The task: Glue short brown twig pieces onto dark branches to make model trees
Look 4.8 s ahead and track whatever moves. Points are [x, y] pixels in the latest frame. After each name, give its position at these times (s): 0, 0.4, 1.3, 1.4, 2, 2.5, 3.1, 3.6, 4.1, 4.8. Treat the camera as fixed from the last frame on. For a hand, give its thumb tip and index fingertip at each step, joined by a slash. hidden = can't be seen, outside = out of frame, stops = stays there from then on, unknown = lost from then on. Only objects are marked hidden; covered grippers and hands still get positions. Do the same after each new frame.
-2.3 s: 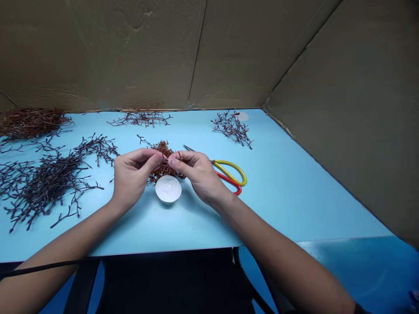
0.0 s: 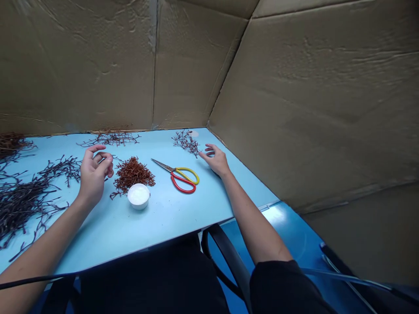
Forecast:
thin dark forked branch: [118, 160] [118, 160] [118, 160] [111, 158] [129, 166] [137, 178] [137, 179] stops
left hand: [115, 157]/[106, 148] [96, 144]/[97, 154] [104, 162]/[110, 161] [101, 161]/[107, 155] [128, 165]/[124, 160] [137, 177]/[136, 169] [136, 178]/[136, 170] [139, 177]/[137, 170] stops
right hand: [200, 153]/[205, 146] [201, 144]/[205, 153] [168, 152]/[170, 169] [166, 153]/[166, 162] [168, 156]/[174, 176] [150, 183]/[154, 179] stops

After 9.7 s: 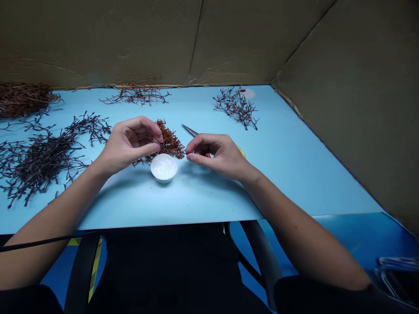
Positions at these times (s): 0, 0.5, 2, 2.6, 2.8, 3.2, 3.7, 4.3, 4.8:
thin dark forked branch: [169, 151] [170, 158] [169, 155] [166, 159] [165, 161] [166, 160] [165, 158] [165, 160] [162, 153]
left hand: [163, 147]/[159, 136] [164, 151]/[162, 140] [160, 146]/[155, 132] [162, 150]/[157, 139] [162, 153]/[159, 142] [162, 154]/[160, 144] [160, 155]/[159, 142] [159, 158]/[161, 148] [156, 147]/[150, 134]
right hand: [185, 157]/[188, 154] [183, 163]/[182, 163] [180, 163]/[180, 163] [185, 162]/[172, 164] [185, 163]/[172, 166] [186, 162]/[172, 165] [185, 160]/[177, 164] [185, 160]/[177, 163] [179, 160]/[179, 154]

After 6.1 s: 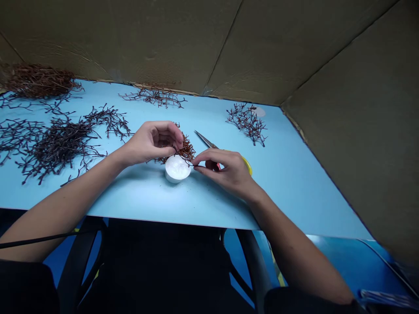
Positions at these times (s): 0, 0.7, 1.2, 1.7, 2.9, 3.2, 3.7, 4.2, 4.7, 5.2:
thin dark forked branch: [185, 159] [186, 152] [178, 117] [155, 132] outside outside outside [180, 80] [166, 83] [177, 85]
short brown twig piece: hidden hidden hidden hidden hidden hidden hidden hidden [194, 131] [196, 113]
left hand: [178, 154]/[180, 143] [179, 143]/[175, 132] [164, 117]/[155, 113] [146, 128]/[143, 124] outside outside outside [171, 77]/[164, 86] [163, 88]/[161, 99] [171, 90]/[169, 100]
right hand: [196, 165]/[193, 166] [196, 161]/[196, 161] [211, 144]/[207, 142] [209, 151]/[208, 148] outside outside [222, 80]/[216, 76] [186, 142]/[184, 136] [196, 129]/[192, 131] [195, 110]/[194, 116]

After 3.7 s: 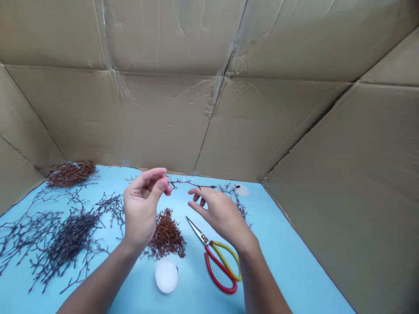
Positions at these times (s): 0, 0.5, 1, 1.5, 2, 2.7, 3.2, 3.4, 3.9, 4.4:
thin dark forked branch: [190, 184] [163, 198] [155, 194] [162, 196] [164, 205] [167, 213] [168, 214] [168, 214] [171, 216] [172, 220]
short brown twig piece: hidden hidden [178, 227] [177, 217] [172, 219] [169, 220] stops
left hand: [166, 178]/[163, 171] [156, 201]/[153, 197] [152, 202]/[151, 202] [156, 206]/[157, 205] [158, 211]/[157, 212] [159, 216]/[155, 221] [161, 216]/[157, 221] [161, 216]/[157, 222] [161, 219]/[160, 223] [163, 221]/[160, 225]
right hand: [190, 203]/[187, 197] [172, 236]/[171, 226] [179, 226]/[176, 226] [175, 217]/[176, 216] [171, 219]/[174, 216] [171, 222]/[171, 217] [170, 222]/[169, 217] [170, 223]/[169, 218] [169, 226]/[169, 223] [169, 222]/[169, 224]

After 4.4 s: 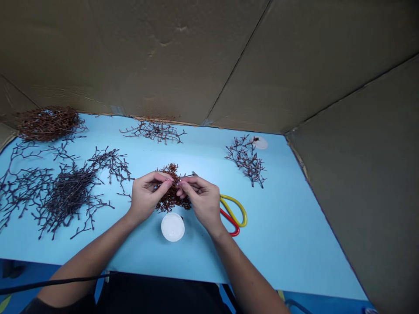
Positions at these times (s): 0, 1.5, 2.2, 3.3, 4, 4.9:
thin dark forked branch: [183, 178] [167, 168] [166, 167] [179, 184] [182, 193] [182, 190]
short brown twig piece: hidden [188, 191] [187, 186] [203, 173] [187, 193] [187, 189]
left hand: [171, 180]/[168, 184] [161, 170]/[156, 175] [161, 171]/[157, 174] [174, 186]/[160, 183] [178, 193]/[167, 189] [176, 189]/[166, 187]
right hand: [179, 180]/[178, 182] [191, 192]/[188, 193] [187, 190]/[186, 183] [201, 176]/[205, 172] [189, 192]/[190, 188] [189, 189]/[190, 186]

